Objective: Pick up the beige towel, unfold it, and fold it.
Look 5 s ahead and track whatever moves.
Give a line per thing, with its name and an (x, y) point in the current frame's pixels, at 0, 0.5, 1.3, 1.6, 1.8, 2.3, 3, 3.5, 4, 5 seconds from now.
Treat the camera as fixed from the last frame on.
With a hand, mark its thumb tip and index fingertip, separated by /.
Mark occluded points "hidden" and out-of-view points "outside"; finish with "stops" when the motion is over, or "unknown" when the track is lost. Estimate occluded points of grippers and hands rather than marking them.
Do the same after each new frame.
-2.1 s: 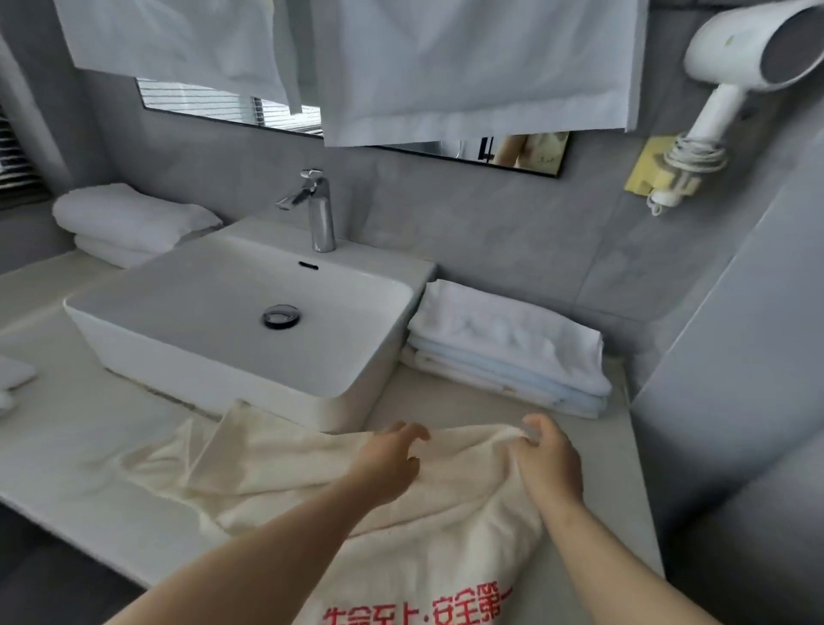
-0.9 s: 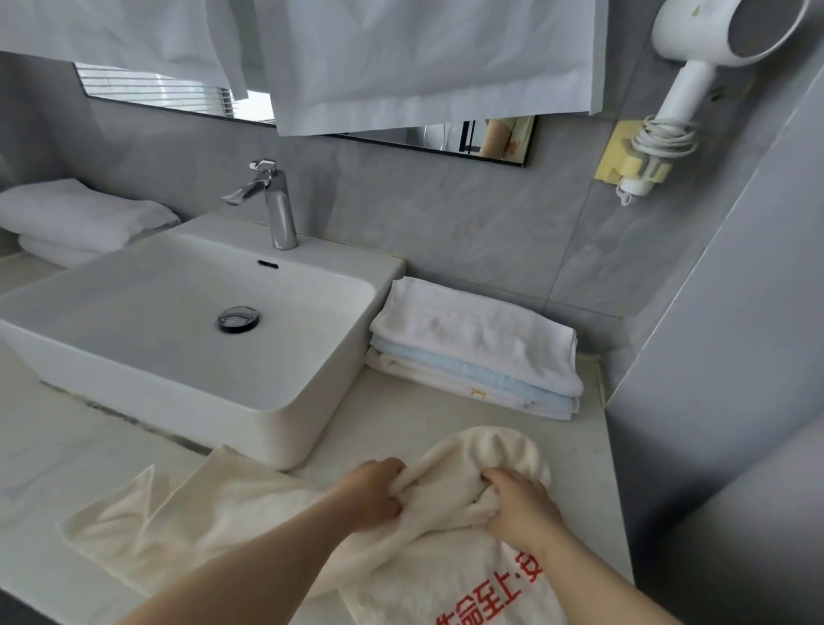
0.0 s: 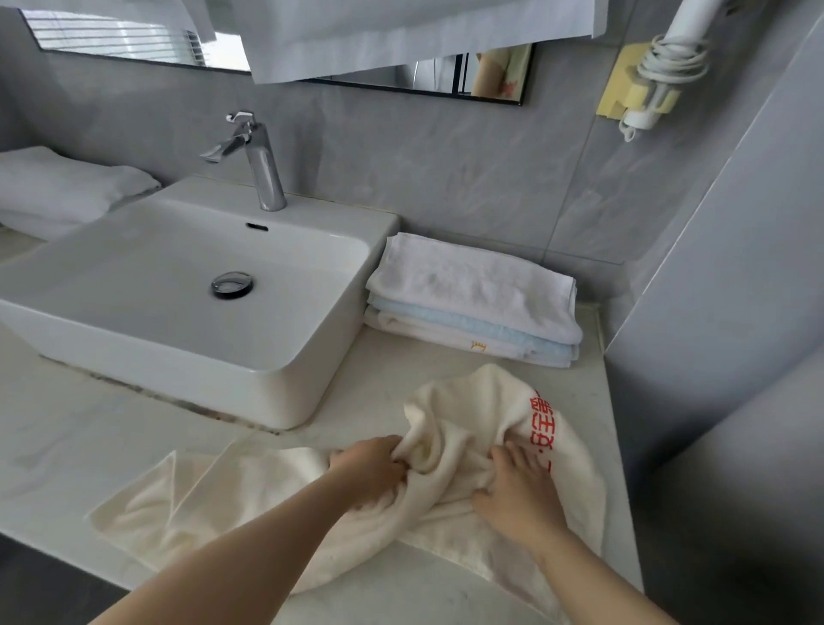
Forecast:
beige towel with red lettering: (431, 483) (443, 499) (446, 485) (426, 472) (421, 460) (402, 454) (415, 375) (423, 456) (439, 463) (447, 461)
left hand: (404, 459)/(411, 456) (436, 493)/(405, 477) (441, 523)/(425, 515) (433, 436)/(431, 435) (443, 398)/(438, 391) (393, 354)/(393, 363) (349, 269)/(346, 261) (361, 414)/(322, 399) (363, 367)/(352, 368) (415, 418)/(414, 400)
right hand: (473, 483)/(485, 456) (501, 475)/(496, 459) (461, 493)/(456, 448) (450, 456)/(449, 502) (450, 405)/(413, 427) (464, 404)/(455, 395) (563, 285)/(571, 275) (451, 470)/(454, 459) (514, 439)/(522, 426) (517, 432)/(517, 431)

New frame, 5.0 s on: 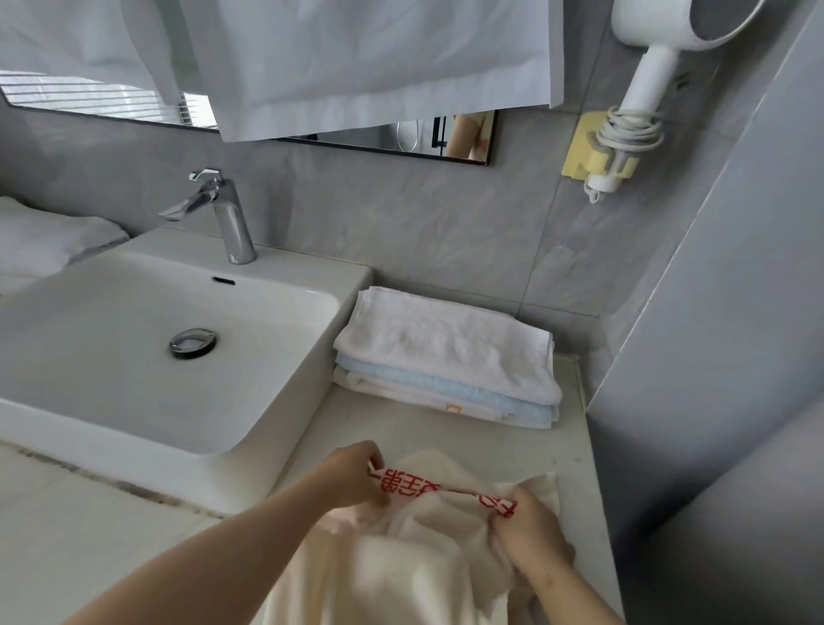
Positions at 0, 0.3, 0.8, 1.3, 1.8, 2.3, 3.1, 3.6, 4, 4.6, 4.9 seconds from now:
beige towel with red lettering: (418, 548) (417, 523) (428, 499) (432, 449) (429, 466) (420, 457) (419, 441) (420, 476) (424, 478) (425, 488) (423, 486)
left hand: (383, 497)/(383, 475) (376, 452)/(377, 437) (392, 416)/(378, 406) (417, 380)/(404, 326) (379, 503)/(386, 488) outside/(375, 607) (365, 517)/(356, 519) (372, 541)/(363, 475) (389, 523)/(393, 520) outside/(384, 568) outside/(381, 586)
right hand: (496, 510)/(497, 507) (514, 462)/(518, 468) (526, 449)/(528, 440) (484, 398)/(512, 353) (506, 543)/(511, 546) (444, 597)/(438, 612) (418, 565)/(423, 519) (465, 512)/(477, 548) (406, 570)/(434, 479) (533, 595)/(518, 558) (473, 595)/(474, 553)

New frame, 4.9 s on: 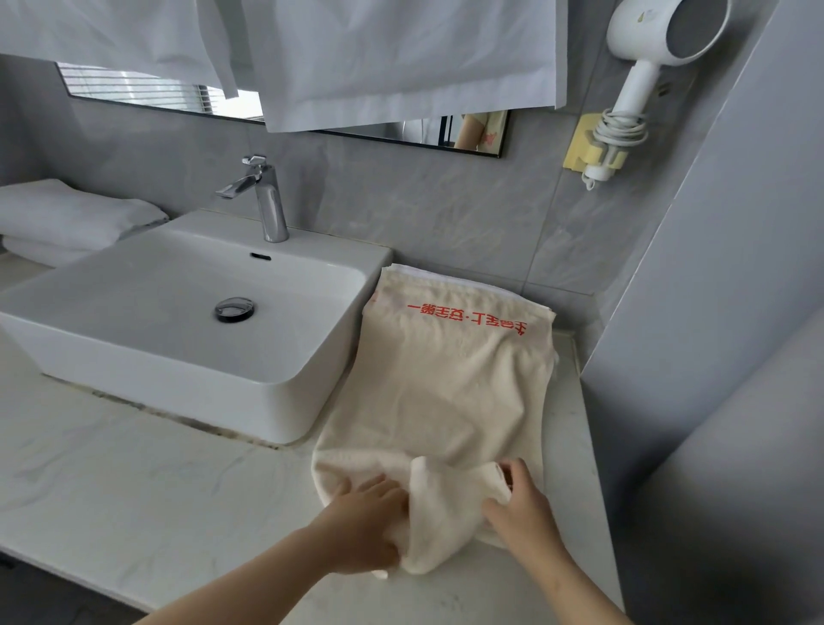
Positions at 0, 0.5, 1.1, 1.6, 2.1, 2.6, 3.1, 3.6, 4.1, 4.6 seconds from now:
beige towel with red lettering: (444, 419) (443, 420) (445, 417) (443, 436) (441, 469) (438, 483) (442, 482) (457, 436) (448, 443) (451, 445)
left hand: (397, 546)/(409, 498) (408, 534)/(394, 501) (349, 416)/(359, 397) (381, 470)/(391, 438) (367, 510)/(354, 509) (361, 485)/(363, 482) (368, 438)/(382, 430) (378, 343)/(380, 348) (377, 365)/(379, 364) (377, 380)/(381, 377)
right hand: (486, 500)/(487, 469) (486, 493)/(493, 506) (536, 448)/(534, 448) (522, 487)/(520, 464) (518, 499)/(517, 510) (515, 495)/(516, 500) (542, 436)/(536, 437) (549, 385)/(546, 388) (530, 397)/(528, 399) (532, 412)/(529, 407)

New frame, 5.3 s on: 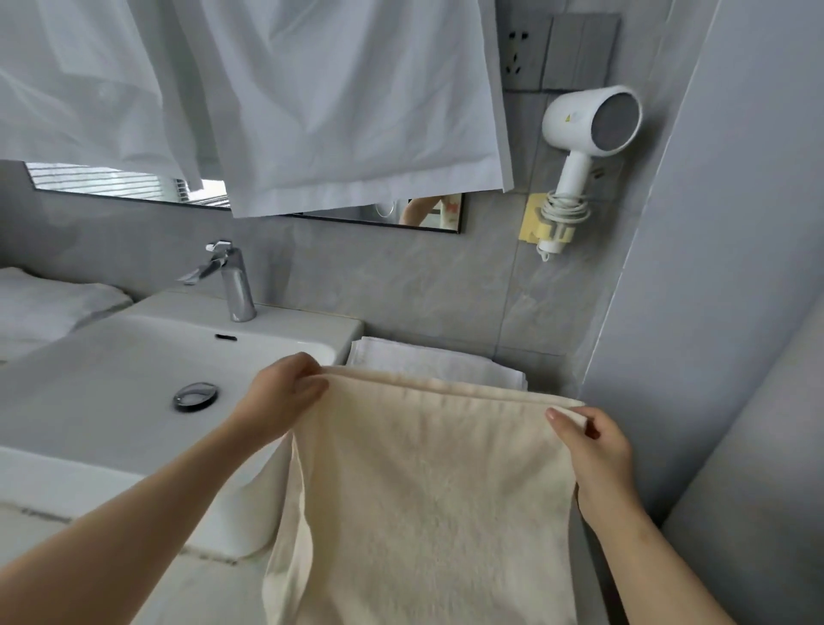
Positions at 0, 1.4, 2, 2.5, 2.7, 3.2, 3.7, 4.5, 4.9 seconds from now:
beige towel with red lettering: (435, 496) (436, 534) (440, 532) (438, 573) (439, 576) (429, 579) (429, 584) (423, 601) (429, 590)
left hand: (321, 378)/(320, 379) (325, 428)/(328, 429) (350, 453)/(347, 433) (433, 604)/(429, 547) (440, 617)/(428, 553) (405, 597)/(414, 578) outside/(256, 621) outside outside
right hand: (546, 411)/(553, 415) (562, 456)/(567, 447) (527, 467)/(537, 446) (557, 590)/(559, 578) outside/(576, 610) outside (554, 609)/outside outside outside

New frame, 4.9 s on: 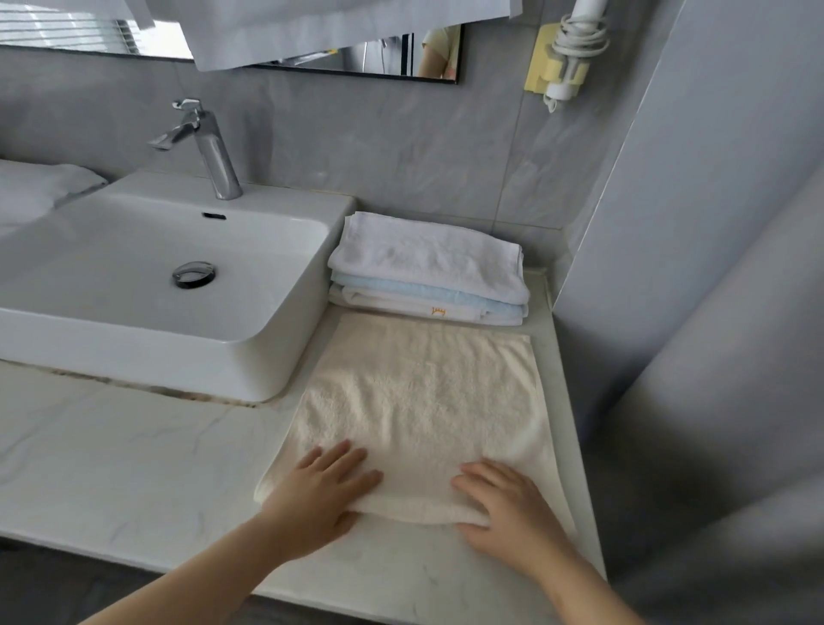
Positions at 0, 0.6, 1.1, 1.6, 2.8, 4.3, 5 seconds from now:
beige towel with red lettering: (425, 419) (427, 397) (426, 404) (425, 421) (427, 422) (427, 420) (436, 303)
left hand: (353, 534)/(374, 485) (327, 375)/(324, 377) (298, 398)/(303, 408) (303, 359)/(303, 375) (326, 336)/(320, 343) (323, 373)/(323, 369) (323, 221)/(318, 225)
right hand: (457, 544)/(440, 503) (534, 445)/(540, 441) (549, 438)/(555, 451) (559, 409)/(562, 421) (533, 354)/(532, 364) (522, 390)/(526, 394) (546, 270)/(547, 279)

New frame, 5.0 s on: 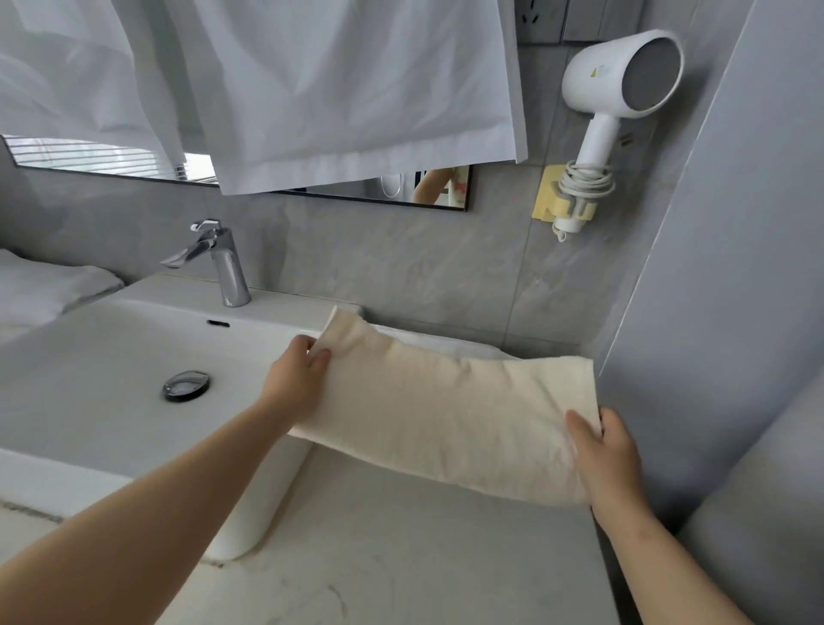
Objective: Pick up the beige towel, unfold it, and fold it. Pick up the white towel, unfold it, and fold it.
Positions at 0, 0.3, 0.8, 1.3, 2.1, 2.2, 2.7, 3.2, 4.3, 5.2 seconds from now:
beige towel with red lettering: (444, 415) (457, 385) (460, 407) (455, 389) (481, 365) (481, 365) (481, 365) hidden hidden hidden
left hand: (323, 347)/(318, 349) (345, 313)/(342, 319) (360, 338)/(359, 321) (348, 365)/(356, 355) (206, 421)/(220, 404) (163, 418)/(183, 400) outside outside outside outside
right hand: (568, 411)/(569, 422) (560, 360)/(562, 372) (535, 379)/(547, 374) (516, 408)/(525, 399) (358, 457)/(371, 442) (335, 449)/(348, 433) outside outside outside outside

